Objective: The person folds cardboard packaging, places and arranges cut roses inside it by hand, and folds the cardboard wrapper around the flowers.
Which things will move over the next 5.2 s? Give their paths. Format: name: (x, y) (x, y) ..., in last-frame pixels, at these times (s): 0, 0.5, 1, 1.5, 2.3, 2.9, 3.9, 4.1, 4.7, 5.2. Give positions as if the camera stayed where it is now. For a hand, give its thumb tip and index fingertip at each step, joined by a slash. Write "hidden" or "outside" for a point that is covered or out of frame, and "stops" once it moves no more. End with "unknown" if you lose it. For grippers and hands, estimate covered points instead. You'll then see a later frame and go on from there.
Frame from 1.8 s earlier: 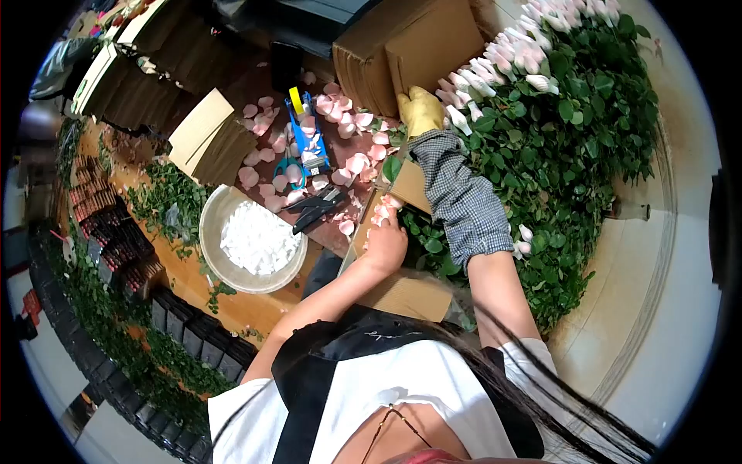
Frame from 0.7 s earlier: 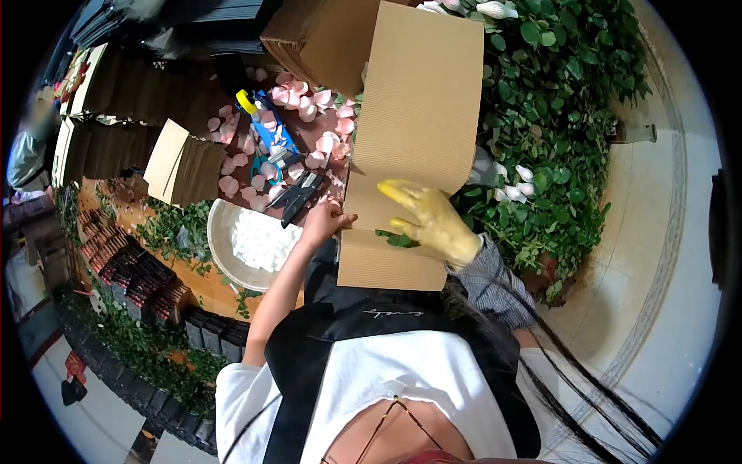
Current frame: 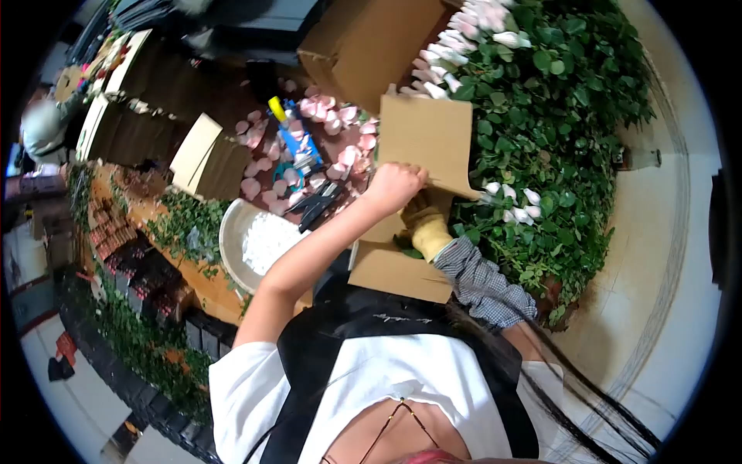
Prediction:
small cardboard insert: (195, 151) (203, 136) (315, 238) (378, 209) (385, 212) (387, 205) stops
left hand: (418, 185)/(412, 177) (203, 153)/(195, 130) (315, 234)/(310, 233) (386, 198)/(374, 199) (389, 250)/(388, 242) (388, 243)/(398, 223) (387, 240)/(390, 220) (389, 241)/(388, 227) (392, 247)/(394, 230) (379, 250)/(391, 226)
right hand: (399, 235)/(401, 203) (402, 233)/(399, 194) (401, 223)/(393, 192) (404, 209)/(400, 203) (423, 290)/(427, 271) (558, 253)/(565, 240) (448, 259)/(449, 241) (462, 266)/(464, 249) (448, 270)/(451, 254) (571, 219)/(571, 213)

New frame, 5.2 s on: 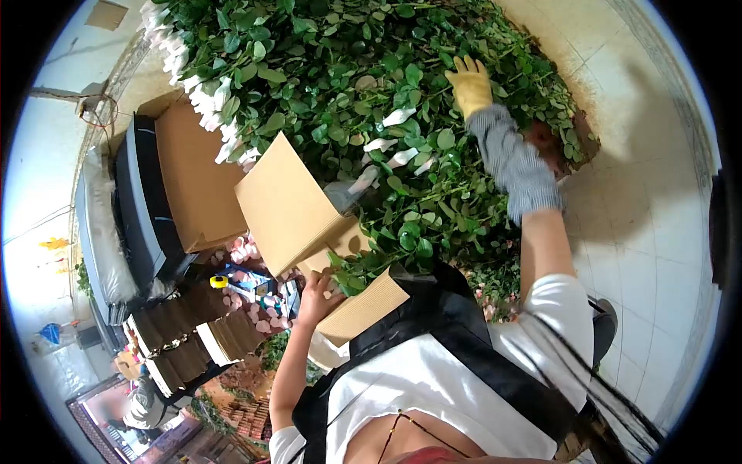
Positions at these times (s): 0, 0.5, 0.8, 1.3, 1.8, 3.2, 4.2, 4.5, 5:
long-stemmed pink rose: (373, 267) hidden hidden hidden hidden hidden (343, 289) (336, 291) (336, 291)
long-stemmed pink rose: (458, 99) (388, 244) (387, 247) (396, 245) (396, 245) (396, 245) (345, 273) stops
long-stemmed pink rose: hidden hidden hidden (454, 117) (395, 134) (411, 225) stops
long-stemmed pink rose: hidden hidden hidden hidden hidden (417, 112) (318, 253) stops
white mesh bud sleeve: hidden hidden hidden hidden hidden hidden (333, 287) (300, 298) hidden
white mesh bud sleeve: hidden hidden hidden hidden hidden hidden (324, 269) (324, 269) (306, 287)
left hand: (341, 295)/(331, 273) (332, 290)/(329, 276) (334, 288)/(330, 276) (335, 288)/(328, 271) (336, 286)/(327, 272) (338, 284)/(320, 263) (336, 299)/(332, 301) (287, 305)/(290, 302) (292, 300)/(296, 301)
right hand: (455, 77)/(450, 72) (387, 238)/(380, 237) (389, 254)/(383, 246) (473, 102)/(469, 86) (431, 134)/(401, 124) (476, 122)/(459, 108) (357, 285)/(359, 278) (357, 278)/(359, 274) (354, 267)/(358, 261)

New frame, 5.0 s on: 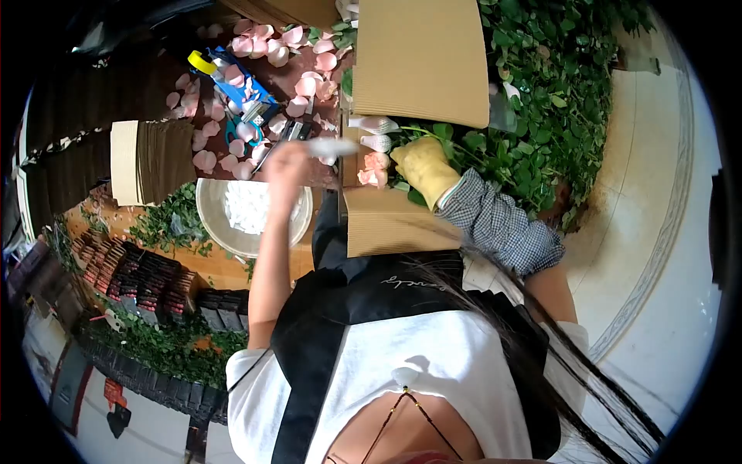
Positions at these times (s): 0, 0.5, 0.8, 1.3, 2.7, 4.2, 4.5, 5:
long-stemmed pink rose: (397, 126) (397, 126) (397, 126) (394, 124) (381, 123) stops
left hand: (304, 153)/(308, 157) (342, 145)/(339, 144) (373, 143)/(356, 141) (361, 133)/(344, 127) (337, 163)/(334, 158) (370, 161)/(365, 156) (325, 140)/(320, 154) (367, 156)/(365, 150)
right hand: (400, 166)/(406, 162) (407, 147)/(407, 144) (397, 152)/(407, 149) (405, 143)/(412, 132) (391, 165)/(399, 157) (401, 167)/(397, 155) stops

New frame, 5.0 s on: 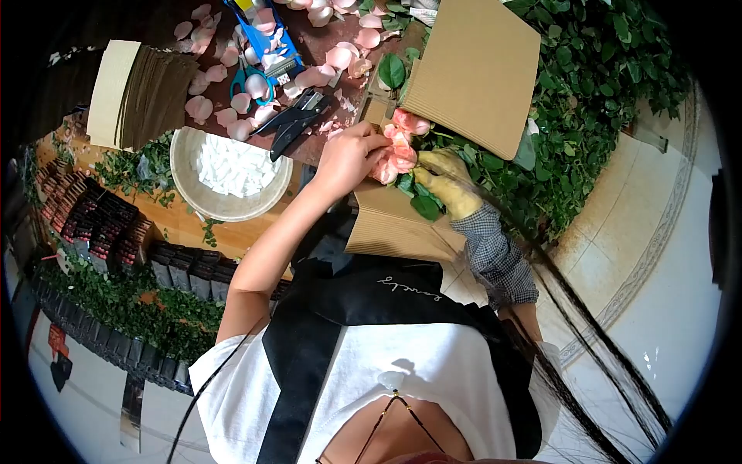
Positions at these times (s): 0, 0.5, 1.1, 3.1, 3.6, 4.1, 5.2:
large corrugated cardboard sheet: (470, 86) (470, 86) (470, 86) (470, 86) (470, 86) (471, 79) (408, 216)
small cardboard insert: (112, 93) (112, 93) (112, 93) (112, 93) (112, 93) hidden (116, 66)
long-stemmed pink rose: (385, 172) (385, 172) (378, 179) (371, 180) (371, 178) hidden hidden
long-stemmed pink rose: (402, 158) (398, 158) (384, 161) (379, 160) (380, 155) hidden hidden
long-stemmed pink rose: (413, 123) (413, 123) (413, 123) (403, 119) (394, 112) (399, 116) hidden
left hand: (386, 151)/(385, 143) (340, 107)/(336, 124) (352, 165)/(354, 157) (419, 176)/(412, 154) (415, 178)/(407, 161) (411, 175)/(402, 162) (124, 97)/(102, 70)
right hand: (415, 173)/(413, 159) (412, 172)/(411, 162) (399, 176)/(402, 167) (413, 147)/(411, 129) (416, 140)/(416, 131) (526, 129)/(545, 109) (404, 177)/(405, 131)

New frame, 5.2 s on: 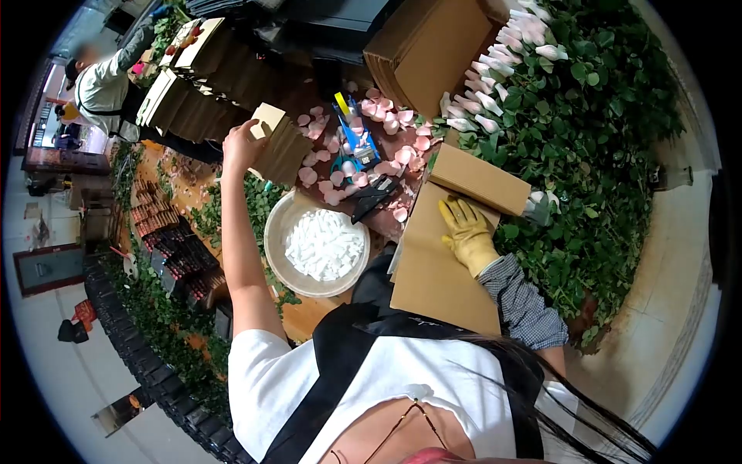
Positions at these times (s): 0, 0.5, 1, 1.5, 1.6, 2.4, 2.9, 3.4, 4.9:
large corrugated cardboard sheet: (445, 264) (446, 271) (446, 271) (441, 246) (443, 248) (474, 268) stops
small cardboard insert: (267, 119) (250, 127) (438, 214) (432, 215) (431, 215) (489, 224) stops
long-stemmed pink rose: hidden hidden hidden hidden hidden (567, 234) (619, 206) (522, 249) (457, 256)
long-stemmed pink rose: hidden hidden hidden hidden hidden hidden hidden (609, 227) (510, 268)
left hand: (266, 142)/(255, 118) (285, 151)/(260, 126) (436, 209)/(423, 208) (439, 292)/(452, 274) (443, 298)/(449, 281) (448, 244)/(443, 236) (446, 243)/(443, 235) (447, 206)/(442, 222) (432, 244)/(453, 233)
right hand: (445, 239)/(444, 202) (445, 239)/(446, 204) (459, 229)/(463, 210) (436, 249)/(444, 203) (438, 247)/(444, 202) (585, 242)/(590, 235) (631, 236)/(638, 226) (565, 279)/(566, 267) (514, 285)/(515, 269)

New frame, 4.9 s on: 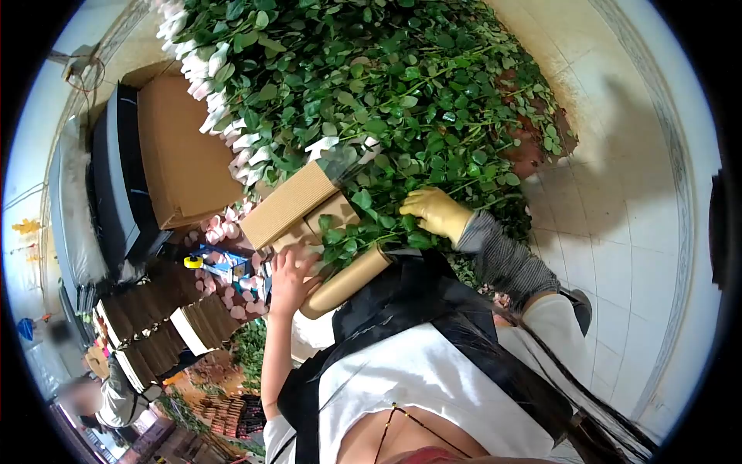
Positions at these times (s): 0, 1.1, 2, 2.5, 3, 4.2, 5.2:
long-stemmed pink rose: hidden (377, 161) (384, 214) stops
long-stemmed pink rose: hidden hidden (403, 102) (411, 98) (382, 145) (373, 198) (373, 198)
long-stemmed pink rose: hidden hidden hidden (390, 63) (390, 63) (365, 31) (322, 209)
left hand: (318, 279)/(318, 257) (320, 277)/(307, 253) (312, 269)/(308, 257) (314, 269)/(300, 246) (314, 269)/(297, 246) (313, 269)/(299, 245) (282, 280)/(271, 271)
right hand: (414, 220)/(400, 209) (429, 159)/(411, 150) (447, 109)/(449, 102) (446, 96)/(447, 92) (439, 121)/(427, 122) (426, 33)/(412, 20) (392, 200)/(377, 173)

